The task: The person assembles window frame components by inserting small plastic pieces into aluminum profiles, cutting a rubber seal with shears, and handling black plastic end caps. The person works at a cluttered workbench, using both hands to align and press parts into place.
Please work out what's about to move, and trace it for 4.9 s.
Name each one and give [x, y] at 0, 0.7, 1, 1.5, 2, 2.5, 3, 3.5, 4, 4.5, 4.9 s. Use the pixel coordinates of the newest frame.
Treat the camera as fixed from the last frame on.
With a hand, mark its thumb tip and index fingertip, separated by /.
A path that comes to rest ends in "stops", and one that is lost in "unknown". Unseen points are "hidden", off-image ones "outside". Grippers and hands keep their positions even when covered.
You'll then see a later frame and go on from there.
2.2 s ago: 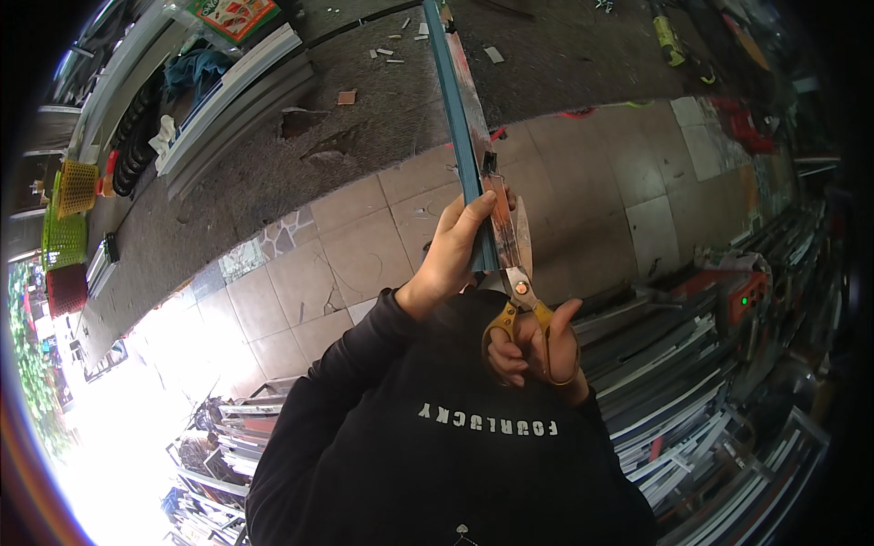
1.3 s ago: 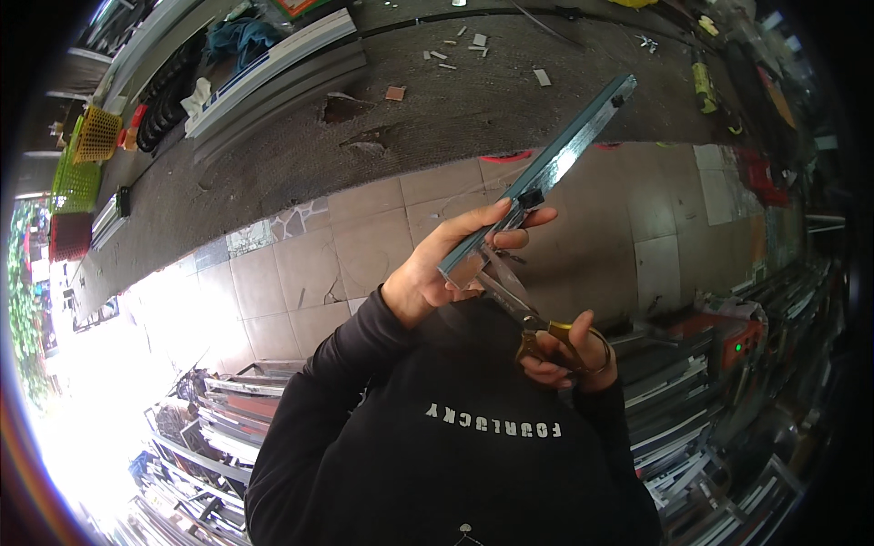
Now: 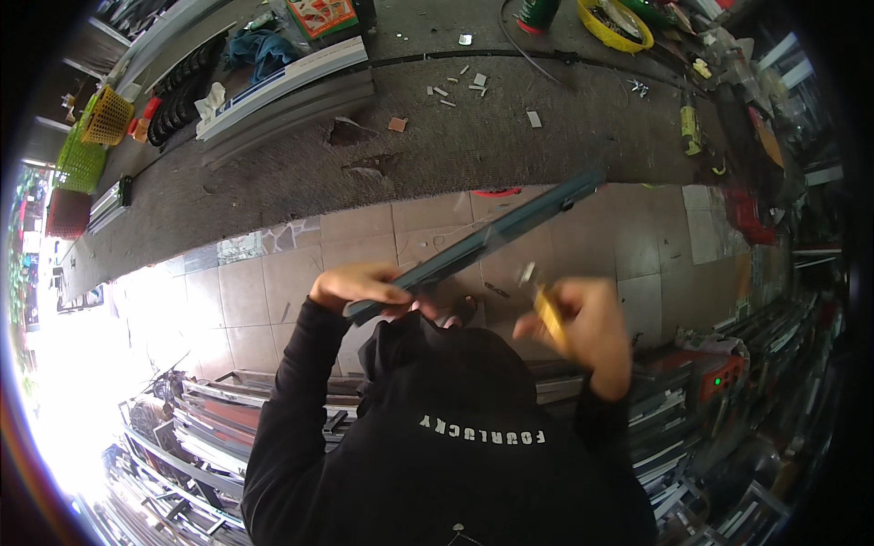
yellow-handled scissors: [545, 306] [466, 37] stops
teal profile with shiny metal strip: [481, 243] [464, 264] [406, 173] [405, 132] stops
small black plastic piece: hidden hidden hidden hidden hidden hidden [113, 190] [109, 204] [102, 203] [100, 213] hidden
left hand: [411, 298]/[409, 314] [360, 316]/[382, 319] [306, 267]/[368, 265] [303, 274]/[298, 261] [275, 292]/[268, 282] [182, 336]/[179, 331] [152, 338]/[153, 333] [107, 300]/[110, 293] [92, 279]/[94, 273] [92, 267]/[94, 261] [99, 255]/[104, 249]
right hand: [511, 321]/[545, 308] [495, 259]/[496, 237] [439, 182]/[446, 158] [569, 63]/[576, 53] [442, 33]/[445, 23] [111, 201]/[110, 194] [112, 200]/[111, 192] [109, 209]/[109, 200] [104, 209]/[97, 201] [103, 220]/[94, 201] [112, 237]/[108, 219]

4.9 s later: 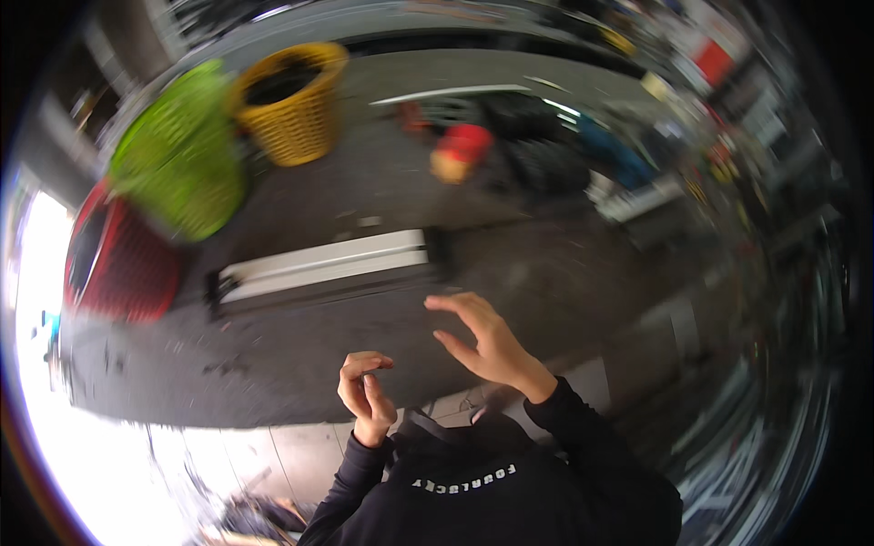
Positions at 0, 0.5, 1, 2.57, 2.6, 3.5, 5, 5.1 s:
dark gray aluminum channel: [645, 222] [645, 222] [645, 222] [653, 237] [654, 237] [713, 206] stops
left hand: [368, 375]/[374, 361] [676, 379]/[686, 375] [696, 259]/[698, 251] [653, 248]/[652, 225] [654, 248]/[653, 225] [706, 251]/[709, 232] [707, 239]/[708, 235] [707, 239]/[709, 236]
right hand: [441, 335]/[433, 301] [675, 408]/[678, 400] [707, 334]/[707, 334] [716, 245]/[714, 246] [717, 246]/[714, 247] [729, 222]/[728, 207] [712, 237]/[710, 240] [712, 241]/[710, 240]

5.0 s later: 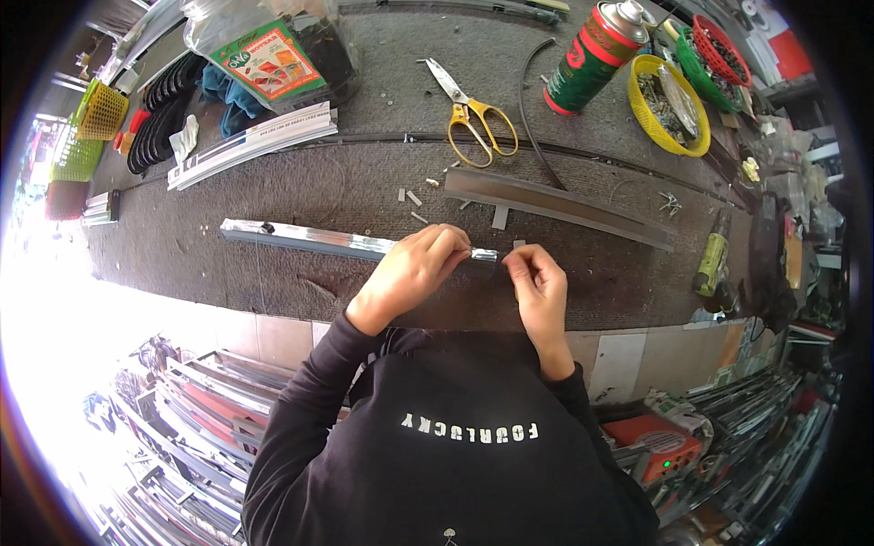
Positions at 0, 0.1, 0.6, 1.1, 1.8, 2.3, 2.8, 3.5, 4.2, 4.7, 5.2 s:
dark gray aluminum channel: [563, 207] [563, 207] [563, 207] [561, 205] [599, 295] [598, 294] [583, 289] [596, 293] [580, 235] stops
left hand: [462, 257]/[458, 248] [461, 257]/[455, 250] [476, 281]/[477, 256] [474, 287]/[481, 268] [477, 283]/[485, 263] [480, 285]/[486, 262] [470, 294]/[490, 245] [464, 282]/[487, 245] [468, 273]/[481, 255] [463, 277]/[477, 259] [462, 284]/[476, 268]
right hand: [504, 260]/[503, 265] [492, 269]/[499, 264] [513, 272]/[508, 270] [558, 228]/[577, 186] [612, 323]/[628, 284] [610, 320]/[625, 282] [601, 314]/[614, 276] [608, 322]/[622, 285] [589, 257]/[606, 221] [505, 290]/[505, 286] [585, 251]/[611, 218]

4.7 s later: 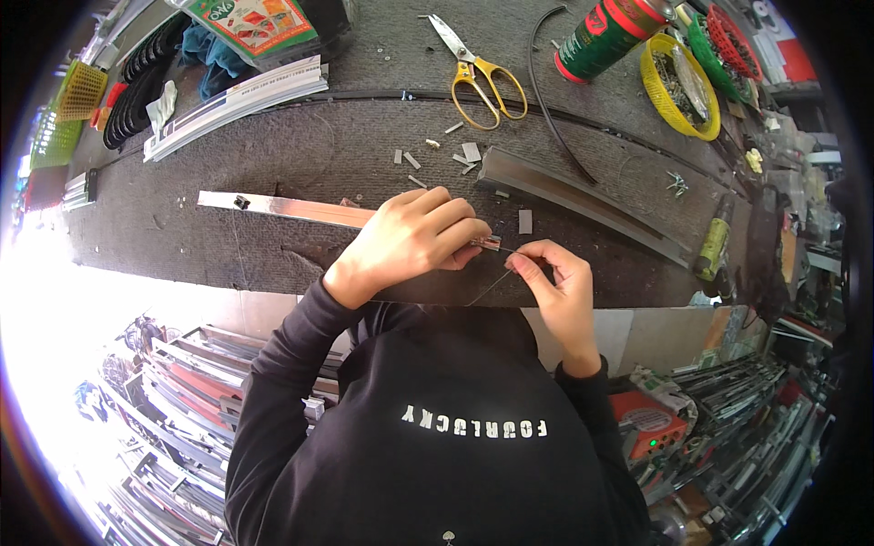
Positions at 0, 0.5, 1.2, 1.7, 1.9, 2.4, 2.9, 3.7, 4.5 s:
teal profile with shiny metal strip: [348, 217] [345, 219] [344, 217] [347, 217] [346, 218] [346, 218] [344, 221] [339, 224] [331, 227]
dark gray aluminum channel: [590, 205] [588, 202] [604, 268] [604, 267] [603, 268] [600, 271] [597, 270] [586, 271] [557, 283]
left hand: [464, 247]/[481, 229] [463, 255]/[480, 239] [473, 249]/[482, 235] [472, 250]/[486, 233] [472, 251]/[486, 235] [472, 251]/[482, 237] [469, 268]/[476, 248] [467, 274]/[466, 242] [443, 282]/[445, 249]
right hand: [508, 263]/[507, 258] [592, 226]/[622, 194] [616, 305]/[639, 267] [614, 304]/[637, 267] [615, 306]/[638, 268] [614, 307]/[638, 268] [611, 305]/[631, 265] [605, 303]/[622, 263] [570, 308]/[589, 274]

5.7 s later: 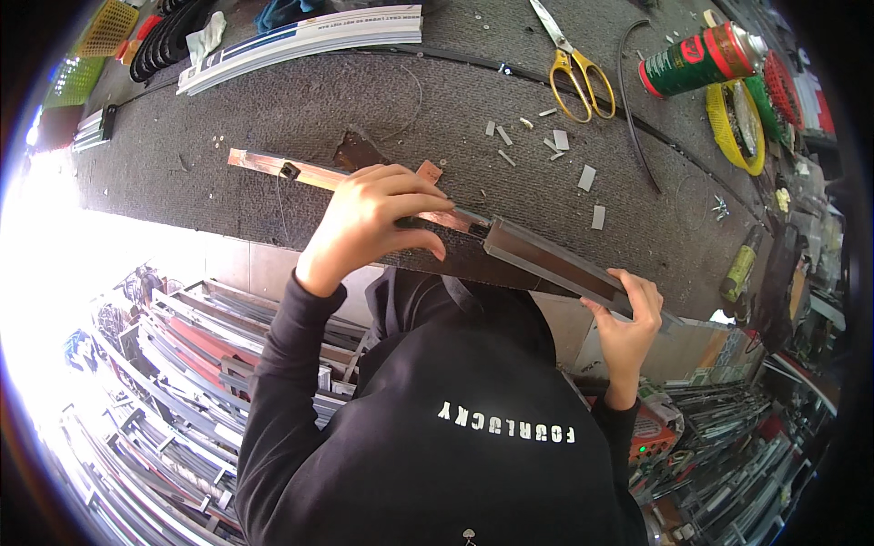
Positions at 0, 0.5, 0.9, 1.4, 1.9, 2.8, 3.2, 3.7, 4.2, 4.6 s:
teal profile with shiny metal strip: [396, 199] [391, 194] [401, 196] [415, 203] [402, 191] [357, 181] [363, 184] [363, 187] [358, 183] [299, 171]
dark gray aluminum channel: [576, 273] [575, 266] [567, 265] [521, 243] [498, 225] [455, 210] [424, 203] [425, 204] [416, 206] [363, 191]
left hand: [447, 241]/[461, 195] [474, 239]/[484, 218] [401, 218]/[409, 175] [398, 250]/[372, 235] [334, 189]/[331, 159] [342, 191]/[339, 172] [343, 195]/[341, 172] [345, 195]/[343, 177] [343, 198]/[344, 175] [271, 144]/[297, 133]
right hand: [586, 299]/[615, 272] [586, 299]/[616, 270] [582, 296]/[609, 267] [546, 273]/[575, 242] [530, 263]/[557, 229] [476, 249]/[499, 198] [436, 228]/[426, 171] [436, 228]/[427, 176] [429, 226]/[419, 174] [379, 210]/[360, 160]

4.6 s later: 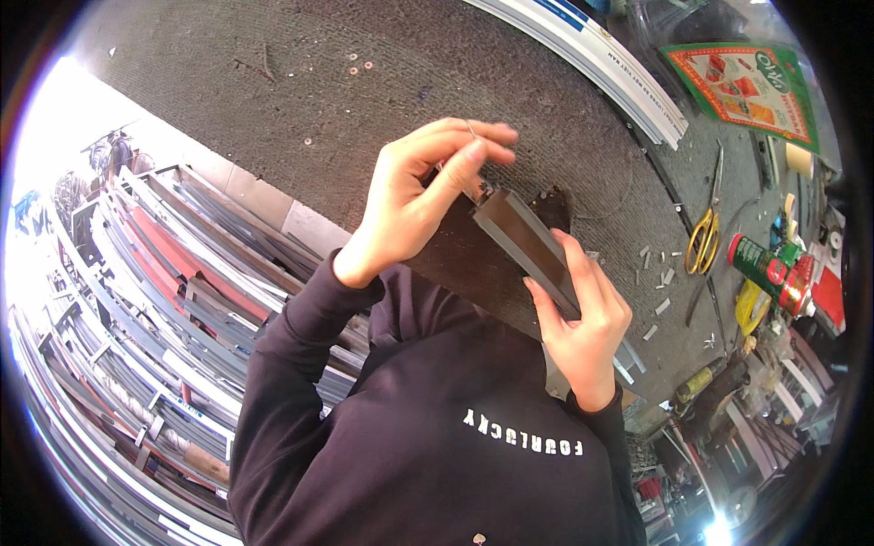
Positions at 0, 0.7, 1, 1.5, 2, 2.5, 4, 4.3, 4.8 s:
teal profile with shiny metal strip: [478, 191] [538, 252] [551, 286] [577, 272] [516, 200] [574, 269] [604, 301] stops
dark gray aluminum channel: [535, 255] [517, 254] [511, 285] [553, 285] [553, 281] [553, 278] [600, 317] stops
white aluminum profile with printed film: [595, 57] [595, 57] [595, 57] [595, 57] [533, 4] [684, 319] [675, 390] stops
left hand: [479, 148]/[505, 148] [282, 97]/[268, 81] [419, 234]/[383, 216] [520, 255]/[571, 232] [582, 302]/[601, 298] [621, 338]/[641, 331] [645, 354]/[661, 359] [645, 356]/[662, 359] [644, 364]/[665, 363]
right hand: [536, 277]/[558, 231] [532, 325]/[582, 259] [516, 325]/[572, 276] [559, 303]/[611, 282] [563, 50]/[579, 6] [682, 346]/[685, 326] [654, 394]/[677, 376] stops

